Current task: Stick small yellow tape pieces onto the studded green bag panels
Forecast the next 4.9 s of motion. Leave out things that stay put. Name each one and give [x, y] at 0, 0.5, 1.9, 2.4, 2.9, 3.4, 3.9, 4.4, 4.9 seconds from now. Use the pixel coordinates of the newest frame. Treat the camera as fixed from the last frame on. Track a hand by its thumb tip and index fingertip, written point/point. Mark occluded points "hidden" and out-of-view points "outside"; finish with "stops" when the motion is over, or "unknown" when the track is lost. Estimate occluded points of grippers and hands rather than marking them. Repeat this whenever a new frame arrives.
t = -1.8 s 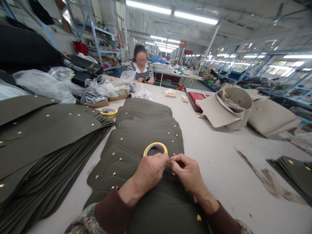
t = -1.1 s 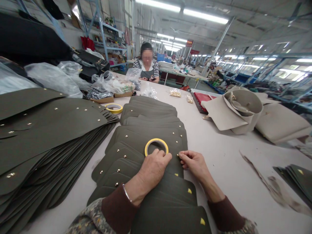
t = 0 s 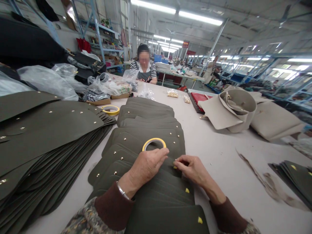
left hand: [165, 157]/[168, 152] [166, 162]/[171, 152] [161, 157]/[162, 159] [161, 157]/[162, 159] [163, 158]/[169, 155] [166, 162]/[170, 158] [169, 161]/[169, 165] [162, 159]/[163, 161] [162, 159]/[163, 161]
right hand: [176, 163]/[176, 167] [173, 162]/[169, 161] [177, 163]/[177, 166] [180, 160]/[181, 163] [175, 163]/[177, 172] [174, 163]/[169, 163] [172, 159]/[172, 161] [177, 153]/[177, 157] [175, 155]/[173, 158]

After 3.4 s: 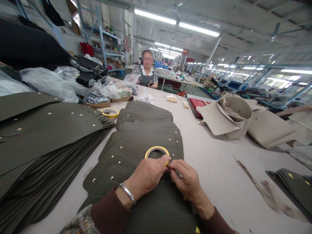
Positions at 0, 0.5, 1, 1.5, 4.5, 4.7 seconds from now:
yellow tape roll: [157, 157] [157, 155] [152, 152] [152, 153] [153, 150] [152, 148]
left hand: [164, 168]/[169, 163] [167, 167]/[167, 171] [161, 165]/[161, 166] [161, 165]/[161, 167] [160, 158]/[159, 158] [160, 159]/[162, 160]
right hand: [172, 169]/[167, 169] [171, 164]/[170, 167] [175, 159]/[176, 163] [173, 160]/[172, 164] [176, 152]/[175, 155] [177, 153]/[177, 157]

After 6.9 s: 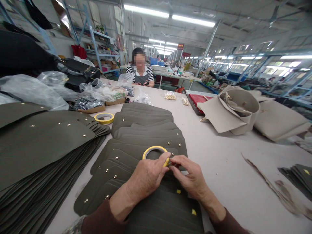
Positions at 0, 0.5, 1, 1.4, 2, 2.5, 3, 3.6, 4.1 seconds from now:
yellow tape roll: [156, 157] [154, 156] [151, 153] [151, 153] [152, 152] [147, 148] [150, 150] [152, 152] [153, 153]
left hand: [165, 168]/[170, 154] [164, 166]/[166, 169] [162, 165]/[162, 167] [160, 166]/[161, 167] [162, 165]/[162, 167] [158, 159]/[159, 160] [160, 161]/[162, 160] [161, 164]/[162, 166] [163, 164]/[164, 166]
right hand: [174, 167]/[170, 163] [174, 168]/[171, 170] [176, 154]/[176, 155] [172, 154]/[171, 157] [174, 156]/[171, 157] [176, 155]/[174, 154] [177, 154]/[175, 153] [177, 162]/[173, 162] [175, 170]/[174, 169]

